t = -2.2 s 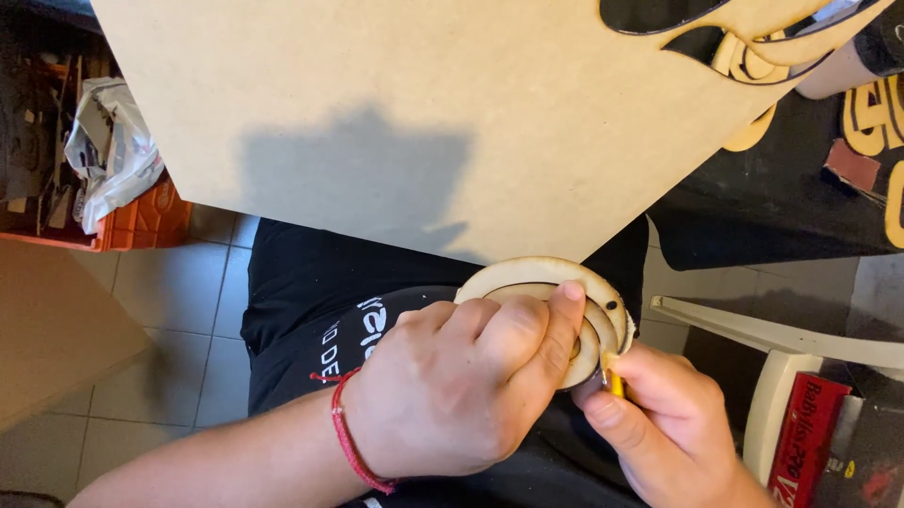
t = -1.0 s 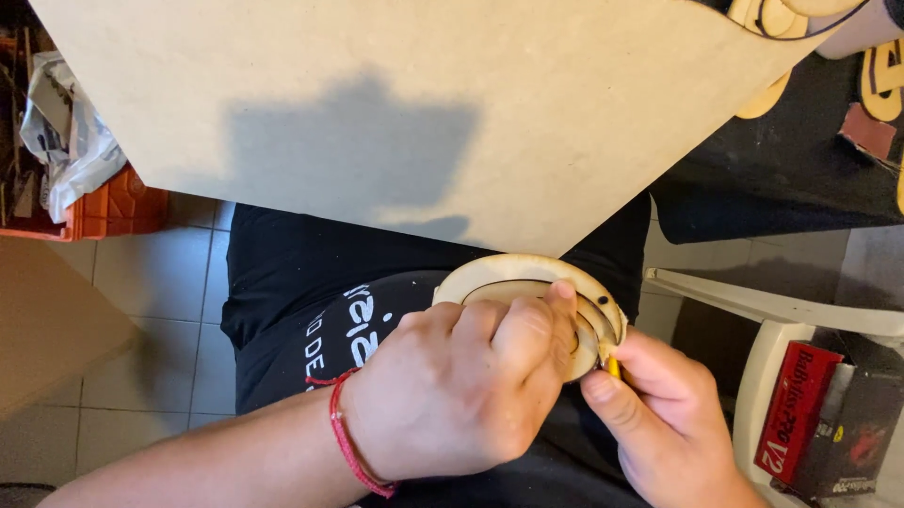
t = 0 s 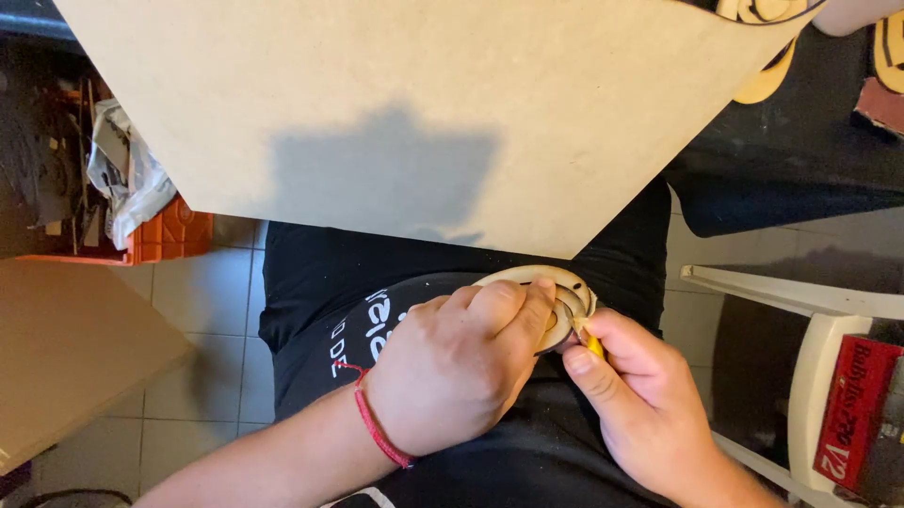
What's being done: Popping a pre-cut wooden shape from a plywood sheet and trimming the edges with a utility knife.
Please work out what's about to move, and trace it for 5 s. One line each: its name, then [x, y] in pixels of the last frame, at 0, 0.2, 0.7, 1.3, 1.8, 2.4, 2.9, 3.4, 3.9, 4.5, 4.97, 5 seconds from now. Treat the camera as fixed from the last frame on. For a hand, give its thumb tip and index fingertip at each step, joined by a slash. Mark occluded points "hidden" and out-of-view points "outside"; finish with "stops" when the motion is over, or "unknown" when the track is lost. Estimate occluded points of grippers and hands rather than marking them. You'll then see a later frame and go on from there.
round pre-cut wooden piece: [554, 299] [555, 299] [535, 260] [528, 389] [536, 387] [527, 382] [529, 385] [531, 386] [531, 386] [537, 391] stops
yellow utility knife: [595, 346] [596, 345] [658, 382] [775, 452] [803, 408] [708, 331] [696, 348] [696, 356] [690, 363] [681, 401] [660, 420] [660, 421]
left hand: [535, 334]/[553, 282] [536, 333]/[553, 275] [533, 284]/[529, 282] [541, 366]/[537, 374] [548, 360]/[543, 373] [529, 342]/[534, 365] [531, 348]/[526, 376] [534, 349]/[521, 379] [536, 349]/[517, 381] [537, 354]/[491, 385] stops
right hand: [572, 356]/[551, 344] [573, 352]/[557, 351] [663, 395]/[610, 341] [770, 469]/[689, 417] [806, 471]/[787, 417] [631, 332]/[633, 307] [615, 332]/[600, 308] [606, 342]/[590, 315] [606, 341]/[588, 322] [604, 365]/[593, 333] [595, 373]/[601, 348] [596, 373]/[602, 348]

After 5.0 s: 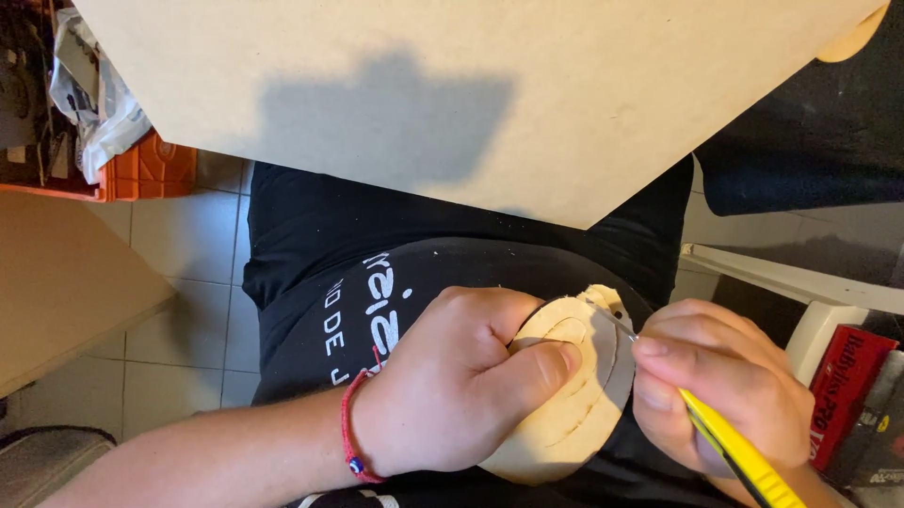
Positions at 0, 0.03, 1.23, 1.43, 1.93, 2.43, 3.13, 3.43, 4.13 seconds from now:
round pre-cut wooden piece: [571, 391] [570, 391] [571, 398] [571, 400] [570, 399] [571, 391] [562, 377] [560, 373] [559, 369]
yellow utility knife: [723, 437] [723, 437] [705, 455] [705, 458] [704, 468] [699, 465] [682, 461] stops
left hand: [574, 347]/[517, 383] [574, 348]/[517, 384] [573, 357]/[503, 386] [574, 358]/[500, 384] [569, 356]/[502, 385] [568, 352]/[500, 381] [554, 340]/[487, 376] [550, 336]/[487, 376] [547, 334]/[485, 374]
right hand: [643, 373]/[653, 344] [643, 373]/[654, 345] [631, 384]/[651, 367] [620, 385]/[649, 363] [623, 402]/[647, 380] [632, 412]/[655, 380] [633, 396]/[646, 375] [628, 392]/[644, 373] [629, 394]/[642, 368]

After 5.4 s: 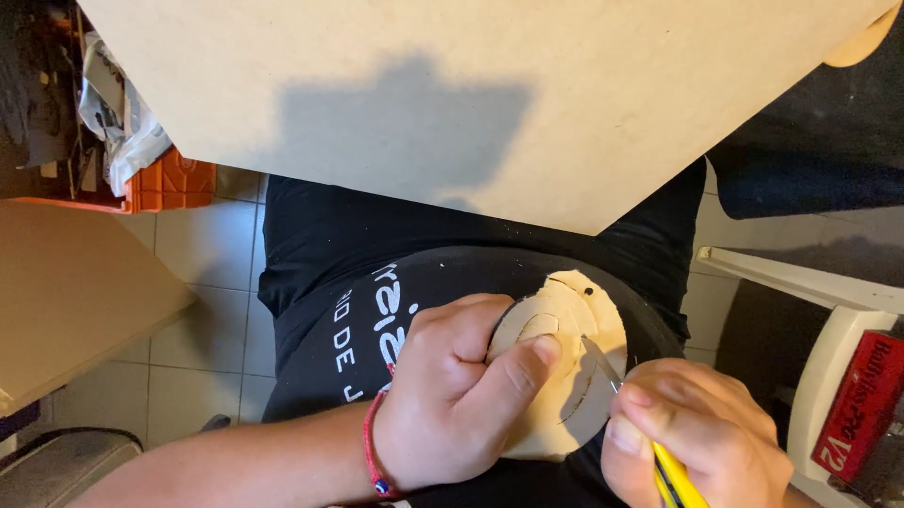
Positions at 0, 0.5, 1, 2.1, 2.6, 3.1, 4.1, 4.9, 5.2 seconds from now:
yellow utility knife: [667, 466] [652, 471] [753, 450] [728, 434] [680, 455] [675, 458] [657, 468] [649, 469] [742, 484]
right hand: [624, 397]/[626, 379] [609, 405]/[619, 403] [667, 413]/[668, 366] [639, 387]/[632, 348] [616, 386]/[625, 360] [618, 390]/[626, 365] [610, 392]/[621, 389] [610, 399]/[616, 391] [706, 465]/[712, 432]

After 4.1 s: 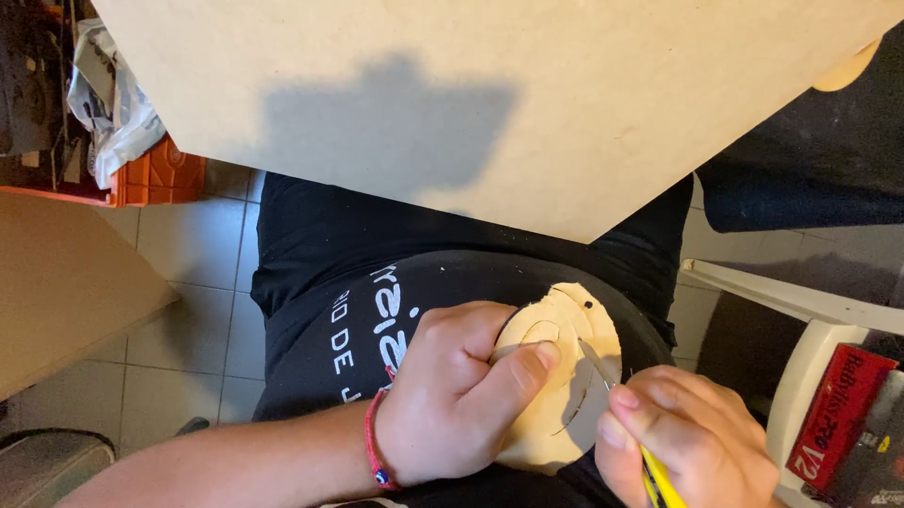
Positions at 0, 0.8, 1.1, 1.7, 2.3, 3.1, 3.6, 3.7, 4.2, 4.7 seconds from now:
round pre-cut wooden piece: [561, 381] [560, 378] [567, 381] [629, 424] [649, 446] [623, 430] [606, 426] [606, 424] [611, 436] [638, 453]
yellow utility knife: [655, 471] [647, 472] [735, 488] [850, 430] [889, 459] [810, 450] [771, 453] [769, 450] [787, 452] [863, 456]
left hand: [544, 344]/[487, 381] [543, 340]/[495, 378] [549, 346]/[485, 379] [640, 425]/[597, 394] [655, 458]/[606, 422] [631, 414]/[568, 405] [643, 404]/[571, 403] [641, 403]/[571, 404] [651, 425]/[577, 417] [646, 429]/[557, 430]
right hand: [610, 397]/[621, 394] [609, 404]/[615, 396] [701, 469]/[707, 436] [669, 381]/[663, 314] [708, 402]/[710, 347] [668, 424]/[673, 336] [635, 410]/[643, 342] [636, 410]/[644, 339] [648, 425]/[651, 348] outside/[780, 373]

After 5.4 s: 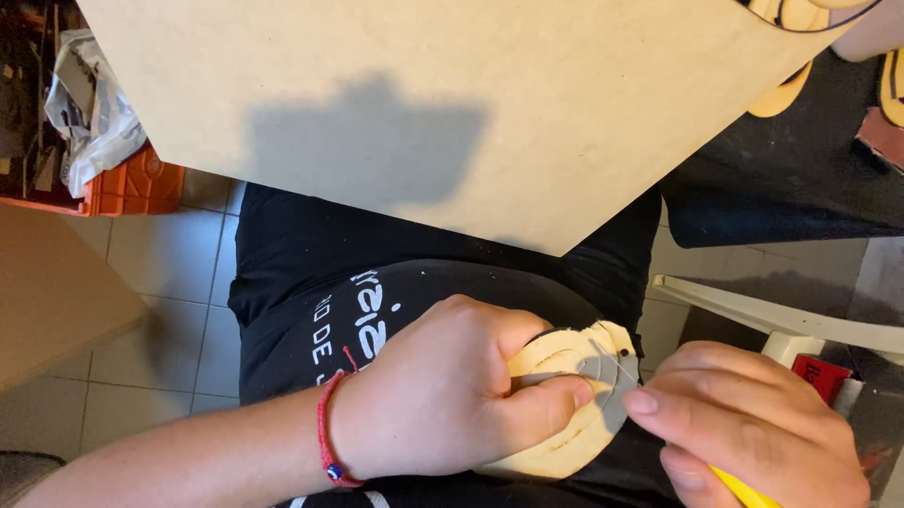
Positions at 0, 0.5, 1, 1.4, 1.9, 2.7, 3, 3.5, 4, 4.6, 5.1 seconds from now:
round pre-cut wooden piece: [576, 401] [569, 398] [567, 394] [567, 394] [570, 407] [572, 416] [565, 403] [599, 372] [589, 330] [622, 296] [566, 348]
yellow utility knife: [732, 483] [715, 476] [710, 472] [699, 477] [656, 483] [617, 410] [599, 414] [781, 414] [744, 401] [758, 394] [780, 438]
left hand: [586, 390]/[500, 398] [584, 388]/[495, 397] [585, 388]/[498, 394] [579, 388]/[501, 395] [565, 391]/[498, 404] [563, 387]/[508, 405] [555, 367]/[496, 398] [573, 331]/[525, 368] [577, 300]/[557, 327] [581, 338]/[574, 326] [518, 351]/[503, 356]
right hand: [669, 451]/[635, 396] [656, 445]/[627, 392] [652, 444]/[623, 393] [641, 440]/[611, 390] [622, 437]/[601, 402] [620, 446]/[610, 426] [615, 453]/[605, 431] [682, 387]/[692, 328] [592, 362]/[634, 310] [626, 342]/[676, 289] [766, 442]/[766, 364]

